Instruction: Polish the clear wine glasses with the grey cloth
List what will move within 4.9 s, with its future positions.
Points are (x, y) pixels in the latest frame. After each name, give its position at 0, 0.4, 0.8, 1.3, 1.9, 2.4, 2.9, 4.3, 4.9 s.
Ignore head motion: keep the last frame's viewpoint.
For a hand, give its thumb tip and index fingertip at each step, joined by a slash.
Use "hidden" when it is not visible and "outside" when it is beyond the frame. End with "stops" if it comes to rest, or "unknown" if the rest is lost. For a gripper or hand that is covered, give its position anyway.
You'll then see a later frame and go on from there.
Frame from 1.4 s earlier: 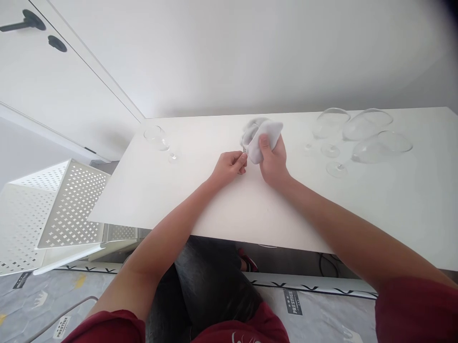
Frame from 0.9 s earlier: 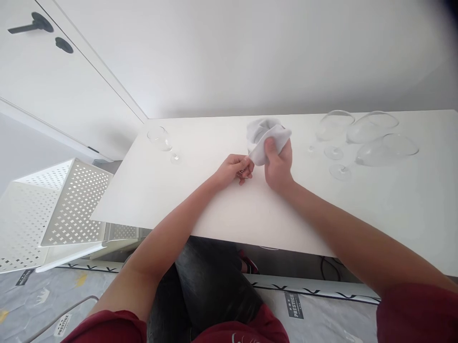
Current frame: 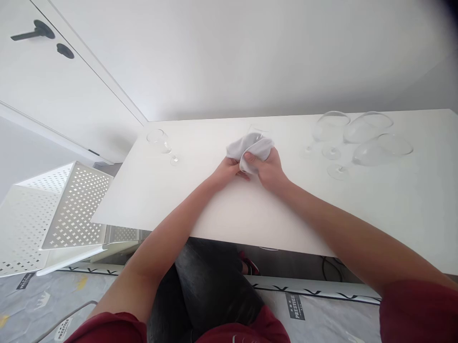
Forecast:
grey cloth: (250, 150) (242, 168) (239, 167) (240, 171) (246, 167) (247, 169) (247, 172) (238, 167) (243, 168)
small clear wine glass: (252, 149) (236, 152) (231, 153) (231, 154) (242, 166) (244, 167) (245, 165) (225, 150) (229, 152)
left hand: (254, 163)/(249, 167) (229, 140)/(237, 134) (230, 140)/(235, 138) (222, 137)/(234, 136) (240, 152)/(254, 150) (244, 153)/(250, 151) (239, 148)/(246, 151) (210, 131)/(223, 135) (218, 136)/(229, 136)
right hand: (247, 150)/(249, 147) (241, 156)/(242, 163) (231, 167)/(237, 168) (234, 163)/(236, 169) (243, 157)/(236, 159) (252, 142)/(242, 159) (249, 142)/(243, 160) (232, 175)/(238, 168) (236, 166)/(242, 164)

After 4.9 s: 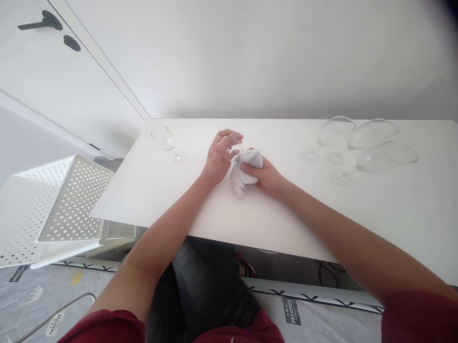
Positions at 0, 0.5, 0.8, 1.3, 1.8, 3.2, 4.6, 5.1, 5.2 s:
grey cloth: (246, 169) (245, 170) (251, 161) (262, 149) (249, 156) (253, 156) (241, 167) (254, 156) (252, 158)
small clear wine glass: (233, 152) (235, 151) (239, 157) (228, 159) (217, 154) (231, 160) (231, 151) (224, 141) (226, 142)
left hand: (224, 135)/(234, 136) (229, 136)/(236, 137) (229, 137)/(239, 139) (220, 131)/(232, 140) (202, 128)/(218, 135) (225, 135)/(234, 138) (231, 135)/(234, 137) (218, 134)/(219, 128) (224, 142)/(223, 129)
right hand: (240, 166)/(245, 165) (237, 166)/(246, 165) (249, 150)/(249, 154) (266, 144)/(265, 145) (265, 140)/(254, 154) (255, 151)/(261, 158) (234, 167)/(248, 165) (265, 139)/(264, 145) (259, 142)/(254, 147)

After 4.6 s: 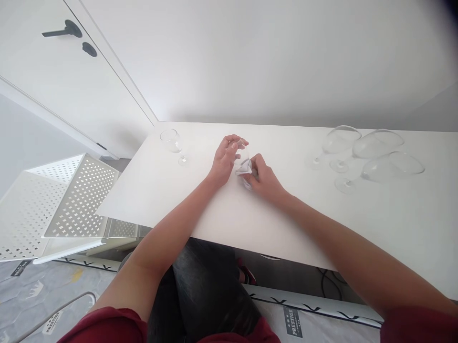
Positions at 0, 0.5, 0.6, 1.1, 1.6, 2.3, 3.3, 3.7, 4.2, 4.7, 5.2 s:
grey cloth: (245, 171) (259, 160) (257, 162) (258, 161) (249, 184) (235, 198) (266, 167) (264, 166) (261, 164) stops
small clear wine glass: (238, 155) (230, 146) (232, 147) (232, 151) (234, 151) (248, 156) (331, 161) (338, 166) stops
small clear wine glass: (172, 143) (172, 143) (172, 143) (172, 143) (172, 143) (172, 143) (172, 143) (172, 143) (172, 143) (185, 138) (241, 148)
left hand: (237, 140)/(239, 141) (224, 139)/(225, 132) (230, 146)/(229, 134) (240, 160)/(237, 141) (229, 153)/(233, 134) (250, 161)/(258, 140) (236, 138)/(248, 150) (227, 136)/(230, 144) (171, 133)/(163, 130) (192, 133)/(191, 139) (242, 152)/(236, 159)
right hand: (239, 171)/(252, 170) (270, 145)/(269, 150) (264, 147)/(258, 152) (253, 158)/(257, 158) (243, 184)/(246, 184) (234, 198)/(232, 201) (266, 171)/(269, 168) (264, 167)/(268, 163) (262, 166)/(263, 162) (263, 166)/(261, 164) (249, 163)/(251, 153)

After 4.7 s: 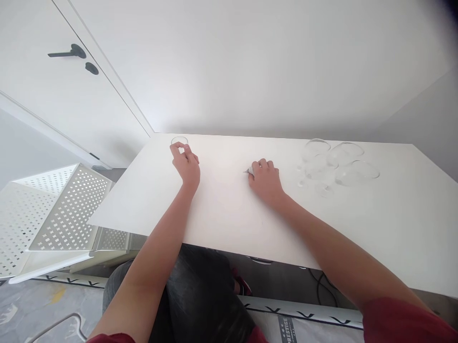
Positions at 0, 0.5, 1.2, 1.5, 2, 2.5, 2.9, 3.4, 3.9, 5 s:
grey cloth: (251, 171) (248, 171) (245, 182) (256, 164) (255, 166) (240, 165) (243, 161) (240, 172) stops
small clear wine glass: (180, 149) (230, 158) (228, 149) (238, 161) (238, 163) (231, 159) (231, 159) (233, 168) stops
left hand: (187, 144)/(186, 149) (232, 161)/(227, 167) (229, 158)/(230, 144) (236, 170)/(234, 153) (238, 170)/(239, 157) (228, 163)/(231, 151) (230, 163)/(230, 152) (234, 169)/(238, 164) (228, 153)/(231, 156) (231, 157)/(229, 156)
right hand: (253, 174)/(251, 172) (240, 171)/(241, 162) (238, 170)/(242, 167) (255, 158)/(258, 158) (249, 162)/(254, 160) (243, 169)/(246, 160) (245, 166)/(242, 155) (236, 177)/(236, 177) (234, 177)/(233, 170) (243, 180)/(234, 168)

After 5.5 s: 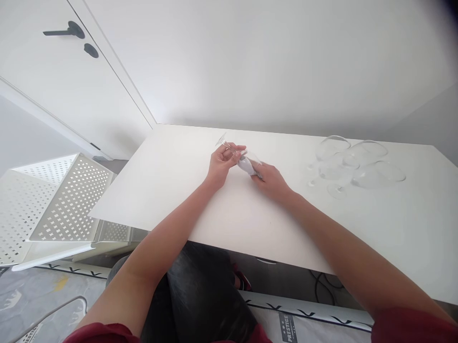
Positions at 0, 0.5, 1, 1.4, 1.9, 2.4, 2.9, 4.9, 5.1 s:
grey cloth: (249, 167) (250, 167) (249, 159) (250, 166) (251, 163) (255, 168) (252, 162) (268, 148) (267, 154)
small clear wine glass: (242, 159) (241, 159) (241, 155) (241, 158) (242, 157) (243, 160) (243, 157) (257, 158) (256, 158)
left hand: (241, 151)/(236, 149) (239, 154)/(236, 149) (237, 146)/(234, 149) (239, 154)/(235, 150) (241, 151)/(234, 151) (241, 157)/(236, 154) (241, 153)/(235, 152) (252, 167)/(255, 168) (251, 165)/(254, 167)
right hand: (252, 175)/(244, 165) (251, 177)/(247, 173) (258, 169)/(249, 154) (250, 177)/(250, 175) (256, 174)/(247, 162) (257, 175)/(258, 175) (255, 172)/(248, 161) (270, 154)/(265, 144) (262, 159)/(259, 146)

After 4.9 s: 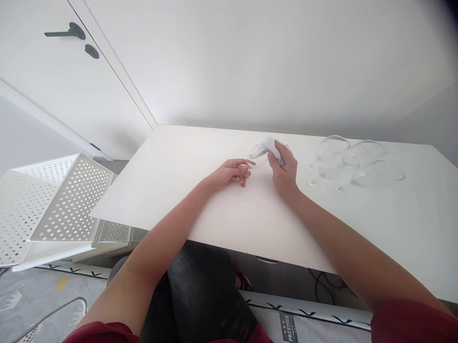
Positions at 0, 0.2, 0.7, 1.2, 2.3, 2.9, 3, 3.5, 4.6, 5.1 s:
grey cloth: (268, 149) (267, 154) (256, 155) (260, 155) (256, 158) (254, 159) (254, 161) (260, 157) (254, 163) (258, 159)
small clear wine glass: (257, 158) (256, 158) (250, 154) stops
left hand: (253, 167)/(255, 168) (251, 165)/(254, 167) (250, 162)/(247, 169) (250, 160)/(243, 175) (240, 148)/(247, 164) (239, 146)/(242, 173) (239, 147)/(243, 174) (238, 146)/(247, 172) (248, 158)/(250, 160) (246, 156)/(247, 168)
right hand: (270, 154)/(265, 145) (262, 159)/(259, 147) (253, 167)/(251, 152) (254, 167)/(252, 154) (253, 171)/(248, 158) (250, 174)/(244, 161) (250, 175)/(244, 162) (254, 170)/(251, 154) (252, 172)/(249, 156) (256, 168)/(253, 152)

